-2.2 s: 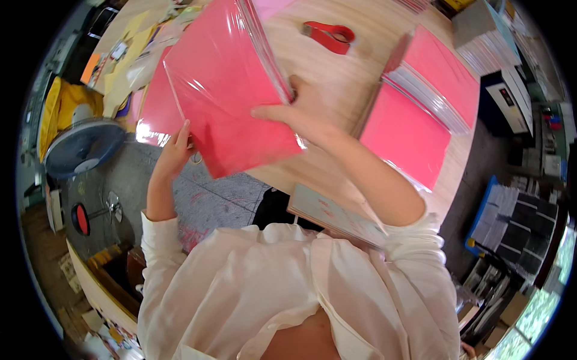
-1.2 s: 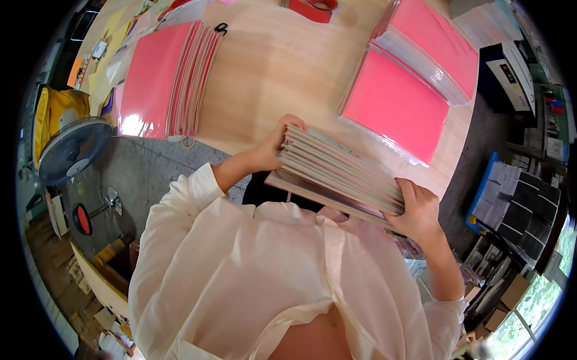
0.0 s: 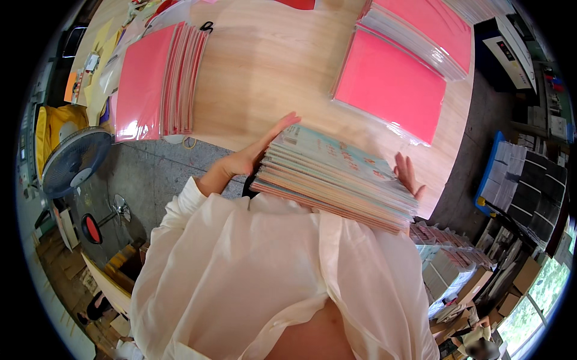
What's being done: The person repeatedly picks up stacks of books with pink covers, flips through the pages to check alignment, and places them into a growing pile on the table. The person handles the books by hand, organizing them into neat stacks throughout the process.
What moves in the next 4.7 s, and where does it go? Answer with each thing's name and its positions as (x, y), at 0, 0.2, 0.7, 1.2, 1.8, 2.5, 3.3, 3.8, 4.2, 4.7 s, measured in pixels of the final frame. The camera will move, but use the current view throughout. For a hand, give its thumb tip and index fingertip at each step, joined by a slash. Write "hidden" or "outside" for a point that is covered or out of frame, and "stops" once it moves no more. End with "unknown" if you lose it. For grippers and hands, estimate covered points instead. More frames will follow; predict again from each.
stack of pink and blue wrapped books: (338, 166) (342, 164) (344, 165) (336, 161) (322, 136) (316, 131) (312, 129) stops
stack of pink and blue wrapped books: (332, 193) (336, 191) (339, 190) (333, 187) (318, 175) (317, 179) stops
left hand: (259, 165)/(295, 119) (266, 130)/(297, 123) (288, 149)/(300, 126) (247, 124)/(275, 133) (248, 134)/(276, 126) (246, 143)/(276, 134) (242, 143)/(273, 133) (237, 146)/(269, 133) (250, 141)/(280, 130) (246, 145)/(279, 137)
right hand: (428, 186)/(406, 157) (424, 177)/(391, 161) (431, 188)/(404, 165) (362, 148)/(351, 129) (322, 132)/(311, 110) (320, 136)/(304, 115) (322, 134)/(300, 116) (318, 138)/(298, 118) (317, 142)/(298, 123) (317, 144)/(296, 128)

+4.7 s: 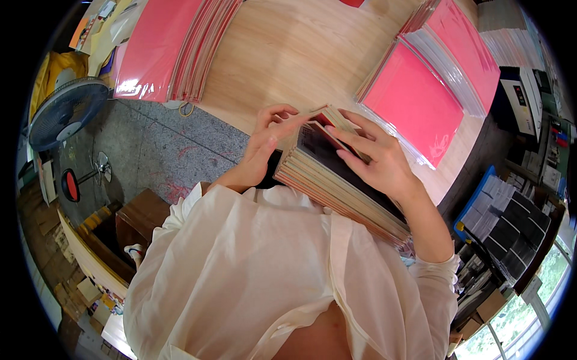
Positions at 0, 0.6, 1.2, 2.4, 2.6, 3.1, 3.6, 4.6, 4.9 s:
stack of pink and blue wrapped books: (343, 135) (344, 134) (345, 138) (369, 164) (375, 157) (381, 147) (403, 120) (512, 179) (463, 154)
left hand: (272, 132)/(304, 130) (258, 137)/(293, 135) (256, 136)/(286, 137) (323, 140)/(333, 121) (327, 137)/(337, 115) (328, 125)/(336, 107) (360, 88)/(361, 71) (492, 136)/(470, 131) (475, 154)/(458, 127)
right hand: (345, 148)/(330, 128) (345, 149)/(329, 126) (338, 163)/(327, 134) (389, 199)/(416, 177) (393, 183)/(409, 174) (394, 175)/(409, 162) (430, 161)/(435, 147) (499, 220)/(511, 226) (468, 194)/(470, 196)

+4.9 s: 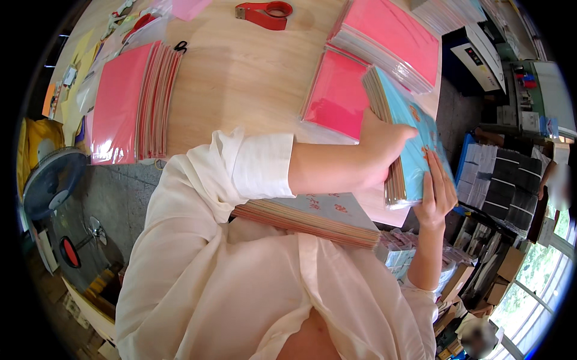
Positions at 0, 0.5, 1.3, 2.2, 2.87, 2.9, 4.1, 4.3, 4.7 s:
stack of pink and blue wrapped books: (408, 135) (407, 125) (384, 113) (360, 105) stops
stack of pink and blue wrapped books: (308, 217) (308, 217) (308, 217) (308, 217) (308, 217) (308, 217) (323, 185) (320, 190) (333, 196)
left hand: (417, 131)/(395, 111) (405, 126)/(394, 95) (345, 82)/(364, 84) (326, 77)/(350, 72) (334, 89)/(304, 65) (335, 91)/(306, 65) (277, 182)/(270, 151) (276, 186)/(270, 158) (275, 181)/(269, 135)
right hand: (427, 172)/(427, 173) (446, 170)/(434, 160) (438, 133)/(442, 119) (412, 124)/(409, 108) (370, 152)/(362, 141) (371, 159)/(360, 153) (350, 205)/(372, 186) (351, 198)/(365, 185) (388, 217)/(398, 205)

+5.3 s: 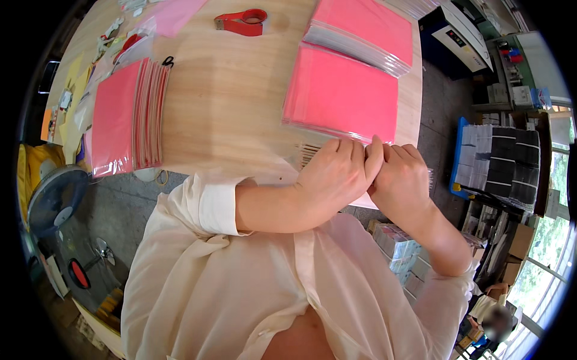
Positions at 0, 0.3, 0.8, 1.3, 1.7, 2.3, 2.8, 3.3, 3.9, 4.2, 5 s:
stack of pink and blue wrapped books: (361, 168) (369, 171) (282, 160) (266, 176) (256, 183) (247, 182) (233, 181) (229, 184) stops
left hand: (347, 170)/(365, 143) (313, 172)/(318, 154) (234, 160)/(229, 145) (237, 189)/(252, 154) (229, 174)/(258, 172) (224, 171)/(229, 174) (212, 177)/(230, 177) (220, 176)/(237, 160) (207, 183)/(229, 177) (200, 191)/(220, 183) (205, 193)/(228, 182)
right hand: (375, 177)/(372, 159) (389, 194)/(427, 145) (346, 179)/(344, 162) (339, 200)/(337, 180) (306, 202)/(295, 167) (305, 179)/(297, 170) (299, 174)/(273, 159) (296, 174)/(272, 161) (292, 180)/(271, 160) (294, 169)/(270, 156) (293, 175)/(266, 160)

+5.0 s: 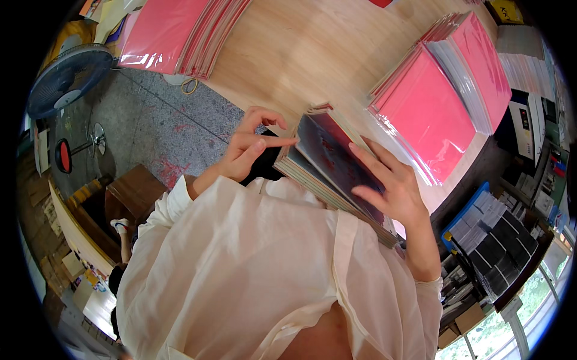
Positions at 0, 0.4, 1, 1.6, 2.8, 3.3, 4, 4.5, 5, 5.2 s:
stack of pink and blue wrapped books: (336, 171) (335, 171) (335, 171) (335, 171) (335, 170) (335, 166) (341, 163) (352, 157) (478, 182) (468, 169)
single pink wrapped book: hidden hidden hidden hidden hidden hidden (314, 179) (324, 181) (302, 21) (284, 26)
left hand: (266, 145)/(293, 142) (256, 142)/(282, 146) (253, 141)/(282, 136) (251, 142)/(279, 139) (268, 151)/(297, 137) (276, 170)/(283, 124) (305, 155)/(292, 112) (300, 168)/(315, 156) (246, 41)/(244, 32) (258, 45)/(246, 43)
right hand: (366, 174)/(354, 147) (372, 168)/(352, 148) (369, 173)/(349, 153) (366, 174)/(348, 157) (353, 186)/(341, 163) (349, 189)/(337, 166) (353, 190)/(337, 165) (366, 186)/(378, 167) (483, 217)/(500, 207) (478, 208)/(493, 195)

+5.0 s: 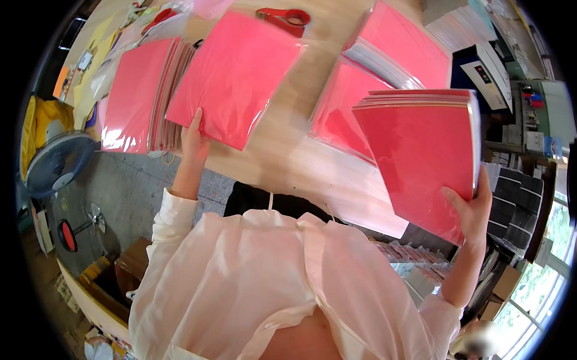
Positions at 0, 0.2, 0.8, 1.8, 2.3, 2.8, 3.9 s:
stack of pink and blue wrapped books: (426, 157) (411, 150) (370, 161) (339, 200) (345, 177) (363, 163) (348, 175)
single pink wrapped book: (234, 79) (224, 88) (227, 84) stops
left hand: (195, 111)/(193, 104) (206, 112)/(198, 112) (341, 148)/(336, 107) (294, 191)/(297, 185) (293, 170)/(293, 150) (291, 138)/(300, 124) (273, 145)/(296, 137)
right hand: (444, 186)/(459, 169) (436, 181)/(448, 161) (395, 176)/(402, 142) (378, 242)/(391, 221) (382, 205)/(393, 188) (447, 190)/(435, 157) (431, 166)/(413, 149)

